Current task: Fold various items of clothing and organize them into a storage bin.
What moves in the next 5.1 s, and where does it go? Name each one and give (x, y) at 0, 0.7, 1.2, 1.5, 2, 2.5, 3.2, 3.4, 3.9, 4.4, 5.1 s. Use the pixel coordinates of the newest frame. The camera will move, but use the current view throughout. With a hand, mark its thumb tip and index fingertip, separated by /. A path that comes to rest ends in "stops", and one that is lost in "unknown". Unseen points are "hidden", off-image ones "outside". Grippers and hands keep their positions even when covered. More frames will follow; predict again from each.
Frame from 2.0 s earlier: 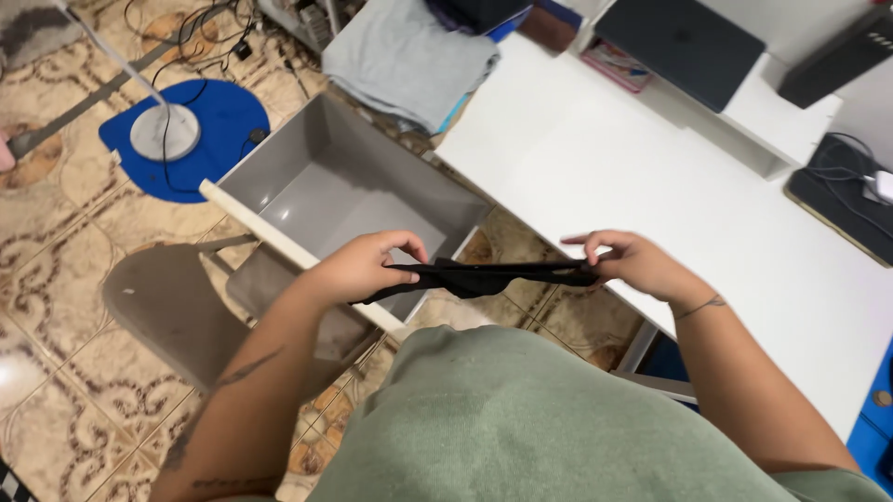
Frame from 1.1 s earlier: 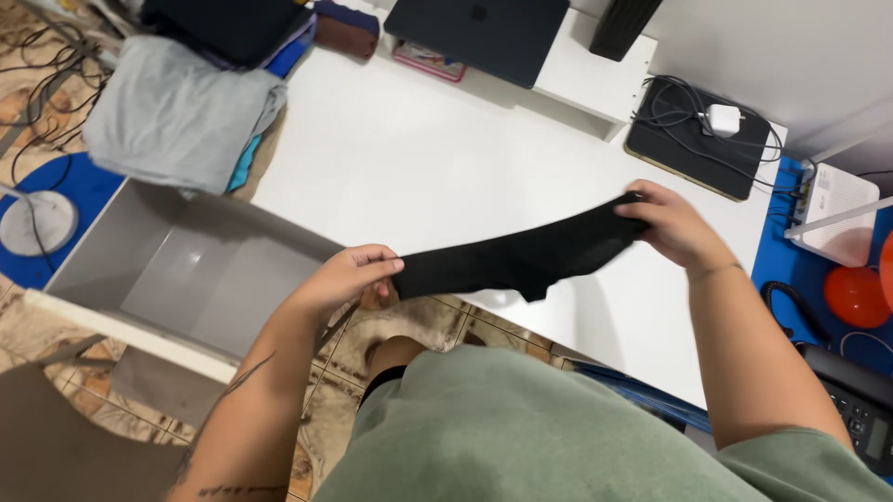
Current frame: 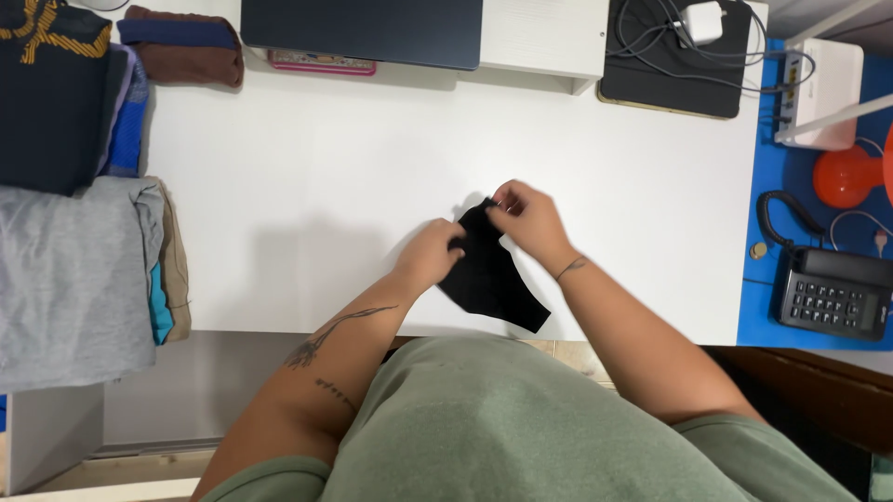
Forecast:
black underwear: (486, 275) (482, 278) (478, 272) (468, 261) (497, 215) (488, 268) (467, 342) (456, 375) (381, 418) (231, 498) (303, 436)
left hand: (463, 254)/(464, 238) (456, 264)/(447, 231) (461, 267)/(451, 235) (498, 289)/(508, 269) (468, 243)/(483, 225) (500, 299)/(495, 287) (456, 416)/(450, 407) (420, 453)/(417, 437) outside outside outside
right hand: (489, 213)/(497, 207) (512, 286)/(529, 268) (501, 290)/(515, 295) (496, 257)/(498, 206) (507, 233)/(487, 215) (499, 296)/(473, 294) (489, 399)/(476, 386) (494, 450)/(456, 432) outside/(326, 496) outside (259, 479)/(262, 464)

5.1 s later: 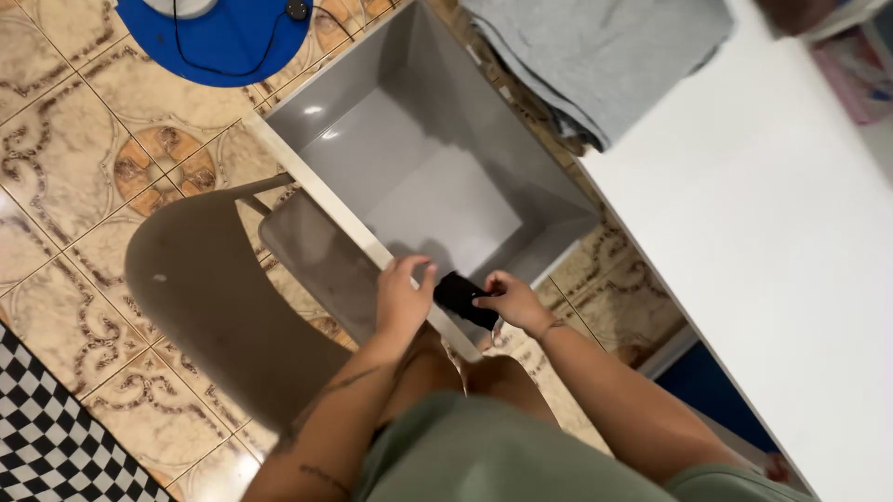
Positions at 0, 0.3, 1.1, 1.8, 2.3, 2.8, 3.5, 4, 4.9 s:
black underwear: (465, 300) (462, 290) (850, 392) stops
gray plastic storage bin: (421, 181) (421, 181) (441, 201) (539, 296) (589, 362) (754, 363) outside outside outside
left hand: (435, 275)/(426, 265) (442, 281)/(379, 265) (435, 281)/(385, 260) (510, 382)/(459, 346) (551, 500)/(488, 439) outside/(620, 437) (888, 451)/(770, 387) outside/(820, 384) outside
right hand: (476, 302)/(488, 293) (473, 293)/(477, 287) (535, 306)/(539, 298) (595, 426)/(600, 410) outside outside outside outside outside

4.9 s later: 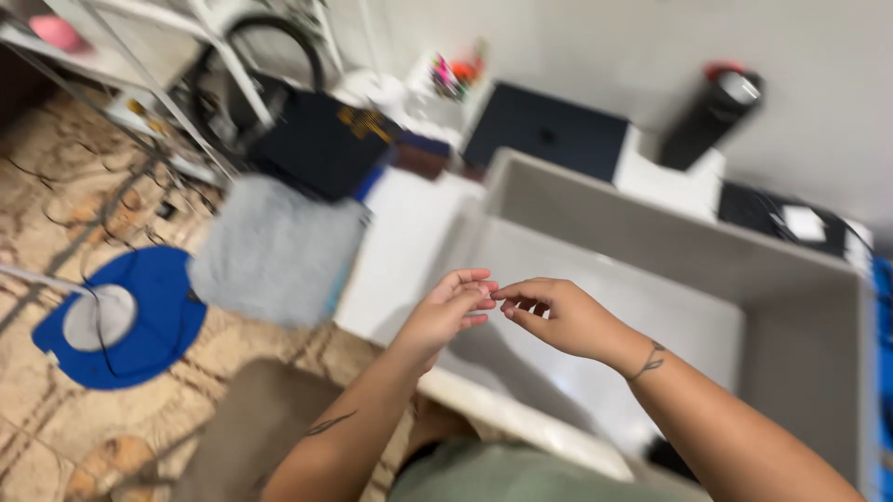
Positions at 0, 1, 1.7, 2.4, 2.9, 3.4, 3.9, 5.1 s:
black underwear: (667, 457) (667, 457) (667, 457) (666, 467) (714, 461) (702, 489) (711, 490) (711, 490)
folded brown and navy underwear: (421, 155) (449, 168) (683, 303) (619, 389) (634, 424) (647, 442) (665, 457) (665, 457)
folded light gray garment: (276, 251) (276, 251) (276, 251) (276, 251) (276, 251) (276, 251) (276, 251) (245, 253)
left hand: (481, 291)/(488, 279) (446, 166)/(453, 177) (730, 323)/(691, 259) (663, 394)/(641, 348) (671, 423)/(646, 390) (661, 453)/(679, 401) (594, 376)/(594, 364) (307, 305)/(271, 262)
right hand: (508, 313)/(492, 297) (442, 159)/(467, 163) (732, 315)/(723, 280) (712, 471)/(694, 420) (761, 459)/(733, 427) (768, 493)/(736, 460) (613, 379)/(600, 367) (296, 260)/(312, 247)

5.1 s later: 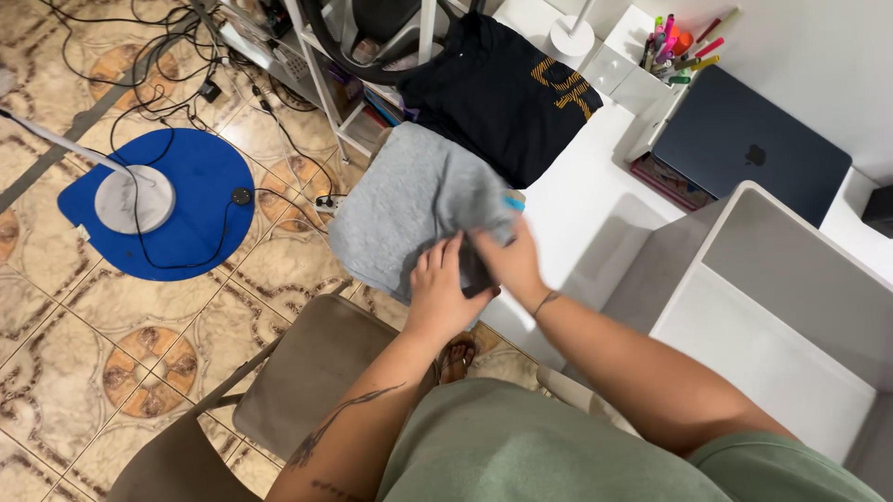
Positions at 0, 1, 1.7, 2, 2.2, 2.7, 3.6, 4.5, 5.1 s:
folded light gray garment: (416, 209) (466, 276) (789, 391) (860, 403) (853, 395) (814, 374) (839, 391) stops
folded turquoise shorts: (513, 204) (513, 204) (513, 204) (513, 204) (513, 204) (513, 204) (513, 204) (459, 231) (605, 272)
left hand: (496, 291)/(458, 233) (357, 242)/(362, 226) (817, 364)/(788, 334) (870, 381)/(836, 328) (873, 374)/(817, 318) (802, 380)/(780, 317) (782, 374)/(767, 346) (398, 230)/(380, 238) (513, 265)/(517, 242)
right hand: (478, 233)/(488, 220) (502, 268)/(491, 248) (882, 460)/(862, 414) outside outside (855, 437)/(865, 405) (777, 366)/(768, 342) (491, 257)/(508, 266) (679, 315)/(673, 269)

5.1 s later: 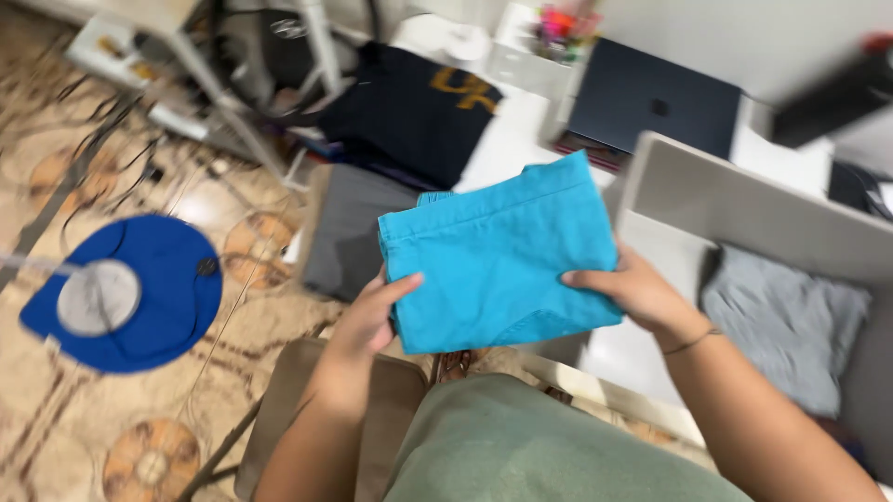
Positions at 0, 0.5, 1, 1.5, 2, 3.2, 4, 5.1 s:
folded turquoise shorts: (500, 258) (800, 289) (764, 285) (775, 292) stops
folded dark gray and khaki shorts stack: (352, 234) (352, 234) (352, 234) (352, 234) (352, 234) (431, 261) outside (834, 270)
left hand: (412, 276)/(422, 252) (800, 269)/(766, 250) (765, 294)/(752, 244) (799, 305)/(785, 266) (471, 283)/(447, 264) (312, 309)/(359, 278) (887, 251)/(833, 255) (853, 271)/(829, 215)
right hand: (568, 277)/(561, 237) outside (802, 309)/(823, 271) (790, 307)/(796, 268) (616, 291)/(594, 272) (490, 251)/(482, 249) outside (867, 257)/(890, 229)

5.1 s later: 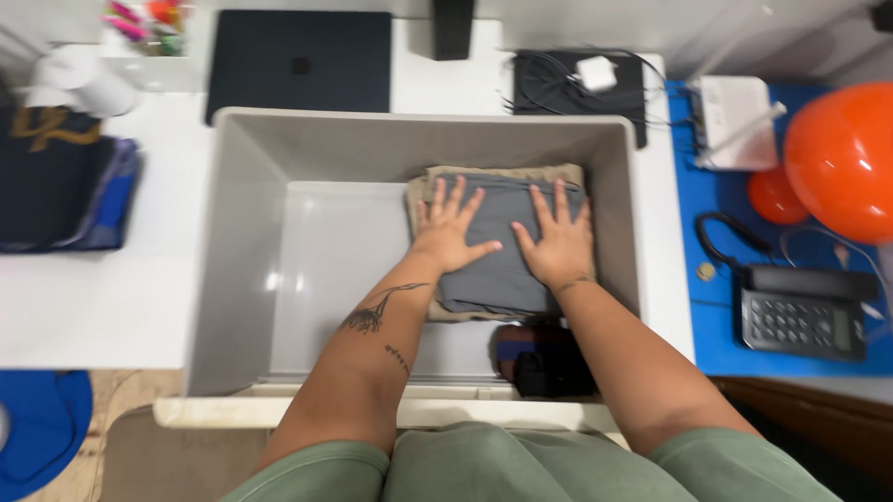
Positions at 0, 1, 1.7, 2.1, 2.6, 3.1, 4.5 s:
folded dark gray and khaki shorts stack: (502, 244) (545, 250) stops
stack of folded shirts with black and yellow top: (59, 179) (59, 179) (72, 190) (91, 206) (145, 320) (186, 318) (169, 315)
left hand: (500, 249)/(478, 191) (20, 269)/(93, 277) (52, 225)/(104, 256) (71, 255)/(103, 256) (88, 369)/(140, 355) (123, 351)/(151, 356) (68, 334)/(139, 329)
right hand: (513, 227)/(532, 188) (41, 245)/(59, 215) (71, 186)/(155, 176) (75, 145)/(137, 124) (97, 288)/(164, 296) (177, 316)/(240, 338) (146, 336)/(167, 334)

